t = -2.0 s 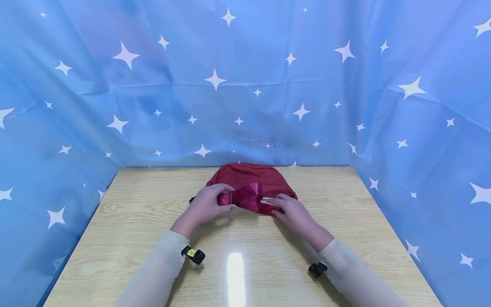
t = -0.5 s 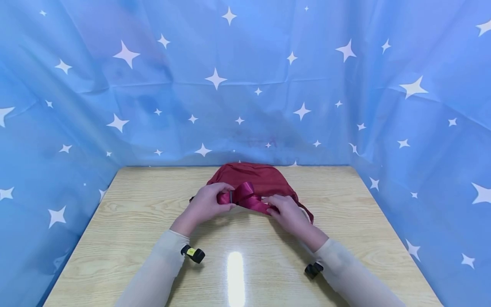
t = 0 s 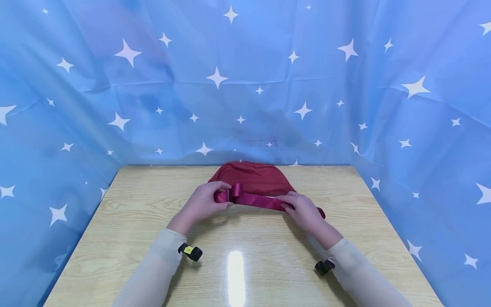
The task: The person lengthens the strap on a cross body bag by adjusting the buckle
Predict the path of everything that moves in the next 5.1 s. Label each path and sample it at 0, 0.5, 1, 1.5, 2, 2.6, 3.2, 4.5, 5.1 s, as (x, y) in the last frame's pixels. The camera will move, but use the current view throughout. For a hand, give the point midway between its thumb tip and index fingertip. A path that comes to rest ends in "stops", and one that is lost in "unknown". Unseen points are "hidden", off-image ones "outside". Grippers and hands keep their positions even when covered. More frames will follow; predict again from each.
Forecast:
right hand: (283, 203) (268, 203) (272, 204) (288, 203) (269, 204) (281, 202) (260, 204) (248, 199) (250, 200)

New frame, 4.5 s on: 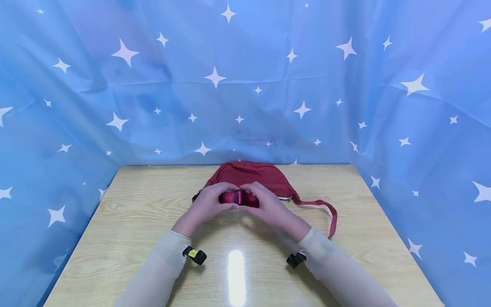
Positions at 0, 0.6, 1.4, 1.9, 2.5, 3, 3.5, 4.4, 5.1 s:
left hand: (244, 199) (241, 200) (239, 202) (241, 201) (239, 202) (240, 200) (241, 200) (243, 198) (233, 201)

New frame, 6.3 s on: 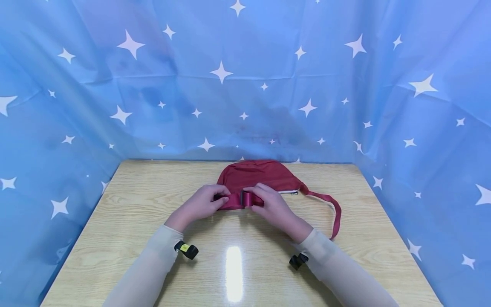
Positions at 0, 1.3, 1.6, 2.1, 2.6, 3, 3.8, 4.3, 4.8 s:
left hand: (235, 199) (248, 200) (249, 201) (249, 200) (246, 201) stops

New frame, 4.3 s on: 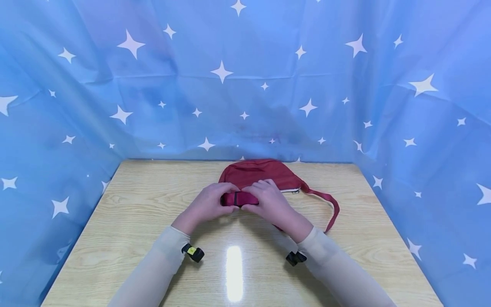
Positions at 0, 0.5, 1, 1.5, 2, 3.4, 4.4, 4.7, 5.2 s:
left hand: (244, 201) (243, 200) (245, 200) (243, 201) (241, 201) (235, 201) stops
right hand: (248, 200) (256, 199) (248, 200) (255, 200) (270, 202) (264, 200) (260, 202) (271, 201) (261, 202)

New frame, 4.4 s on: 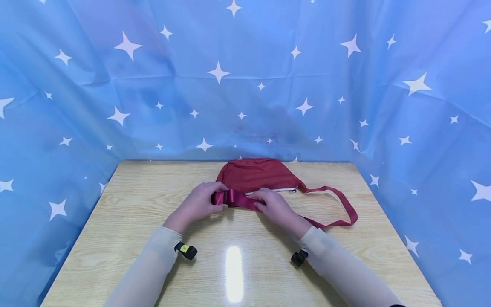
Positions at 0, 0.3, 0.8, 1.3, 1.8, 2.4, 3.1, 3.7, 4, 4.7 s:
left hand: (232, 199) (232, 200) (233, 199) (232, 199) (234, 199) (235, 201) (236, 199) (227, 198) (227, 194) (218, 192)
right hand: (258, 201) (268, 201) (259, 202) (264, 200) (253, 200) (259, 201) (236, 199) (236, 197) (239, 195) (253, 196)

